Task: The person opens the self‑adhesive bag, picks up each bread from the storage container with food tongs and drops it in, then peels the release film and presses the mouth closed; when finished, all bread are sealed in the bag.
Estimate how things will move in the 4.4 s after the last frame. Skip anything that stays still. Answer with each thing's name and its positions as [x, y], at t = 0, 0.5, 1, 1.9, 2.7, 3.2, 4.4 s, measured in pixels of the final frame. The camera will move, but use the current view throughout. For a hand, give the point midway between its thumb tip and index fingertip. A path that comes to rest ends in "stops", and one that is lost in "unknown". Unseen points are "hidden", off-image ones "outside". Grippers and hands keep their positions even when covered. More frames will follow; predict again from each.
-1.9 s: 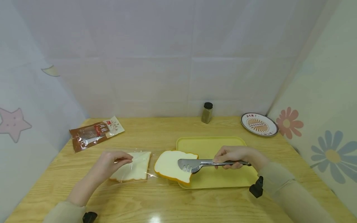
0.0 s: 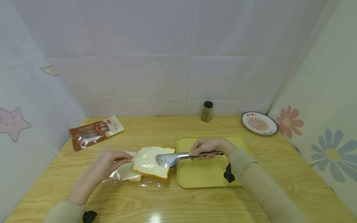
metal food tongs: [187, 155] [187, 155] [182, 157] [174, 160] [168, 160] [165, 154] [159, 151]
white bread slice with orange crust: [153, 162] [153, 162] [148, 163] [140, 165] [136, 163] [134, 158] [133, 160]
white bread slice with orange crust: [126, 172] [125, 172] [122, 174] [126, 179] [124, 178] [123, 173] [126, 175]
left hand: [126, 161] [126, 160] [127, 159] [128, 158] [128, 156] [125, 151] [126, 149]
right hand: [186, 157] [186, 157] [182, 159] [175, 162] [168, 162] [164, 157] [161, 153]

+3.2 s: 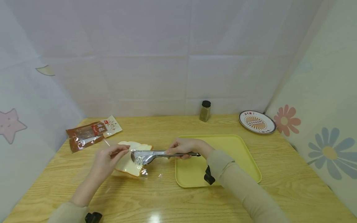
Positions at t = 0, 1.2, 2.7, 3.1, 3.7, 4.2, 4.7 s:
metal food tongs: [163, 154] [157, 151] [166, 150] [175, 149] [190, 151] [215, 153] [239, 156]
right hand: [163, 157] [159, 153] [170, 153] [177, 154] [190, 155] [212, 157] [237, 161]

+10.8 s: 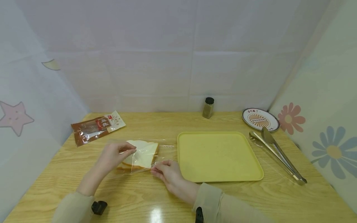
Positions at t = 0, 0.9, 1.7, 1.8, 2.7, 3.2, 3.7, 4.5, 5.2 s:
white bread slice with orange crust: [140, 155] [144, 155] [140, 153] [138, 153] [142, 151] [148, 154] [151, 156] stops
white bread slice with orange crust: [131, 168] [139, 170] [136, 168] [135, 168] [136, 139] [139, 140] [142, 144] stops
clear self-adhesive plastic bag: [146, 155] [147, 156] [145, 154] [143, 153] [142, 141] [145, 143] [147, 145] stops
left hand: [132, 150] [155, 140] [149, 136] [145, 132] [106, 123] [105, 131] [109, 131] stops
right hand: [152, 164] [151, 165] [154, 162] [156, 160] [169, 124] [170, 120] [172, 122] stops

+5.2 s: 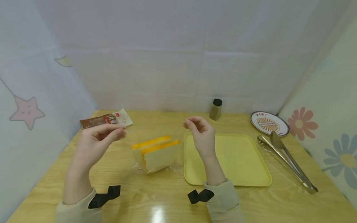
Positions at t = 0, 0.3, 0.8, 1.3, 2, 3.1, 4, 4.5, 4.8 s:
right hand: [182, 121] [183, 121] [185, 121] [185, 121] [187, 122] [190, 127] [184, 126] stops

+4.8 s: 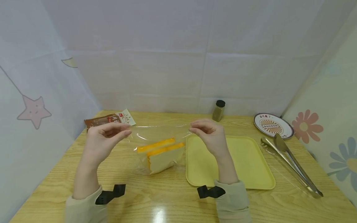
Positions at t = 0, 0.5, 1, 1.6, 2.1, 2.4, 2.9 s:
right hand: [187, 128] [187, 130] [188, 130] [190, 131] [179, 131] [165, 133] [146, 133]

